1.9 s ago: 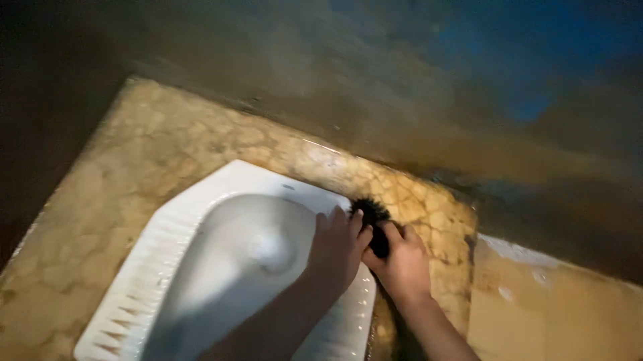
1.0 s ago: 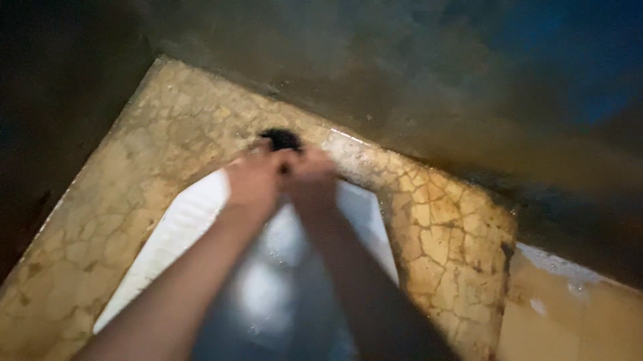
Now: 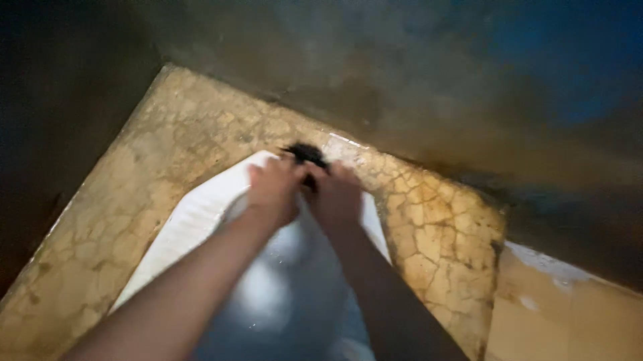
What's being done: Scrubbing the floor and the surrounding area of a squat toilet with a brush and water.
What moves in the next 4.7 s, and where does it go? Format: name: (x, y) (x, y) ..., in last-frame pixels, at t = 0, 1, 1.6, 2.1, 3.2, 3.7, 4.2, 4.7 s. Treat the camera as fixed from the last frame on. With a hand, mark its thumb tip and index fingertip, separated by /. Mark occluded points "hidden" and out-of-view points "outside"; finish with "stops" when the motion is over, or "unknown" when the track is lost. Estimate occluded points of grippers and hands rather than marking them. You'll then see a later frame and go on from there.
black bristle scrub brush: (306, 165) (423, 280) (401, 238) (377, 284) (373, 221) outside (383, 265) (390, 354)
left hand: (293, 196)/(301, 170) (415, 295)/(414, 279) (394, 244)/(397, 233) (358, 298)/(372, 274) (356, 256)/(372, 227) outside (370, 284)/(376, 273) outside/(380, 358)
right hand: (304, 182)/(309, 172) (404, 305)/(423, 281) (391, 262)/(403, 242) (366, 306)/(374, 279) (372, 245)/(380, 221) outside (379, 295)/(384, 264) outside/(390, 348)

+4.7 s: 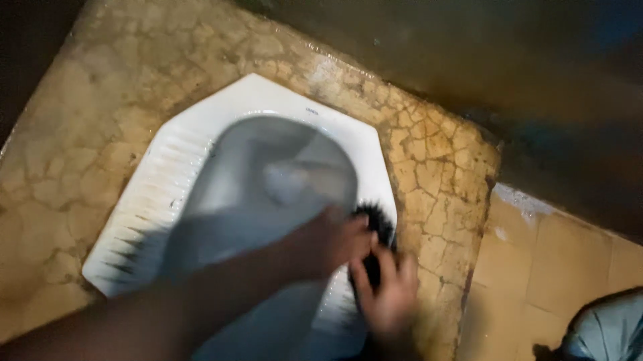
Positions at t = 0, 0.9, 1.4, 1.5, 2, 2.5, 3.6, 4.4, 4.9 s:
black bristle scrub brush: (372, 246) (369, 216) (379, 221) (350, 207) (321, 239) (337, 286) (348, 182) (304, 237) (137, 323)
left hand: (351, 258)/(362, 250) (349, 242)/(365, 226) (355, 243)/(364, 226) (326, 227)/(338, 221) (309, 243)/(310, 239) (323, 280)/(339, 266) (352, 225)/(349, 188) (350, 276)/(316, 237) (170, 342)/(153, 322)
right hand: (352, 266)/(372, 241) (348, 235)/(374, 225) (356, 235)/(379, 228) (323, 228)/(343, 220) (317, 257)/(319, 246) (359, 293)/(355, 270) (369, 182)/(355, 163) (334, 254)/(307, 223) (173, 304)/(172, 298)

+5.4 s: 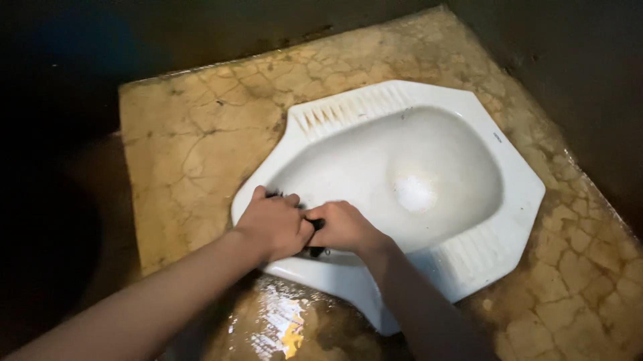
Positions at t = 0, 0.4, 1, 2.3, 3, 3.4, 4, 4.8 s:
black bristle scrub brush: (298, 223) (267, 190) (296, 138) (389, 133) (439, 110) (434, 127) (343, 244) (270, 238)
left hand: (306, 228)/(299, 225) (276, 230)/(271, 201) (300, 164)/(302, 144) (280, 161)/(300, 146) (284, 161)/(305, 147) (284, 166)/(305, 149) (258, 192)/(283, 172) (196, 206)/(225, 189)
right hand: (309, 244)/(306, 226) (282, 222)/(274, 185) (308, 156)/(302, 139) (373, 121)/(380, 131) (427, 126)/(437, 111) (431, 157)/(433, 133) (335, 246)/(352, 245) (293, 254)/(272, 235)

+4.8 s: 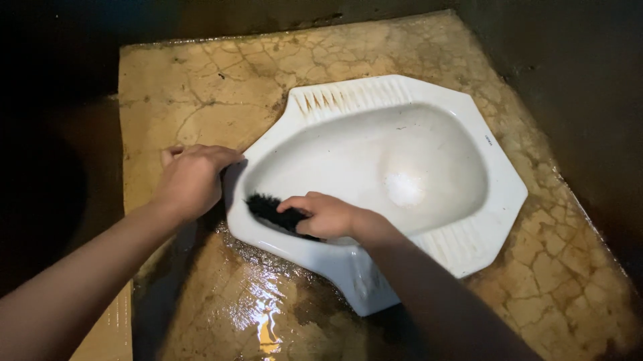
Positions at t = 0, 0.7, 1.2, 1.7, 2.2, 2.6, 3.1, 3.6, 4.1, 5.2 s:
black bristle scrub brush: (279, 215) (273, 130) (233, 211) (244, 219) (443, 255) (280, 228) (293, 225) (468, 208) (499, 248) (509, 261)
left hand: (208, 174)/(238, 160) (165, 177)/(187, 155) (192, 168)/(199, 149) (165, 197)/(192, 172) (261, 245)/(279, 239) (235, 214)/(252, 210) (211, 199)/(231, 194) (314, 215)/(333, 216) (390, 256)/(409, 250) (408, 265)/(423, 259)
right hand: (301, 232)/(281, 212) (272, 158)/(260, 137) (241, 235)/(232, 207) (236, 250)/(245, 216) (417, 277)/(434, 259) (297, 237)/(301, 230) (309, 237)/(315, 238) (459, 226)/(462, 213) (485, 267)/(493, 250) (490, 277)/(514, 262)

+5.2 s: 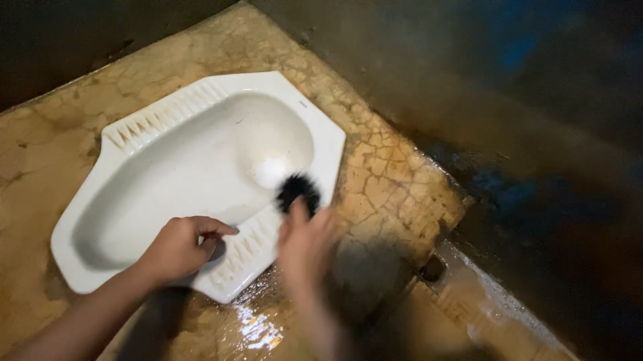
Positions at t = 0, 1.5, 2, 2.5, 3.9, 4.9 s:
black bristle scrub brush: (298, 201) (253, 299) (330, 227) (238, 306) (324, 246) (230, 304)
left hand: (215, 244)/(232, 232) (245, 331)/(245, 297) (339, 267)/(320, 242) (263, 349)/(235, 302) (329, 278)/(316, 246) (240, 349)/(233, 321)
right hand: (288, 221)/(303, 199) (271, 313)/(256, 297) (339, 258)/(322, 240) (252, 326)/(233, 314) (348, 260)/(328, 246) (230, 323)/(241, 309)

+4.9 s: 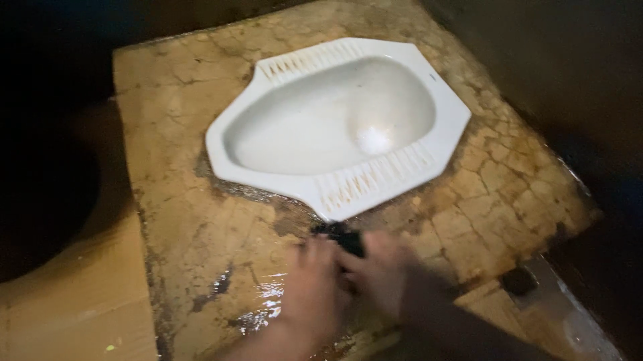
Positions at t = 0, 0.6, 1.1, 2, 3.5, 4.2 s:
black bristle scrub brush: (340, 244) (234, 204) (281, 204) (265, 208) (227, 326) (369, 239)
left hand: (342, 283)/(336, 260) (243, 242)/(229, 203) (275, 238)/(272, 213) (275, 250)/(271, 223) (234, 337)/(225, 320) (352, 286)/(355, 264)
right hand: (339, 257)/(346, 252) (239, 221)/(245, 211) (279, 228)/(279, 206) (272, 237)/(259, 209) (241, 341)/(234, 319) (362, 271)/(367, 254)

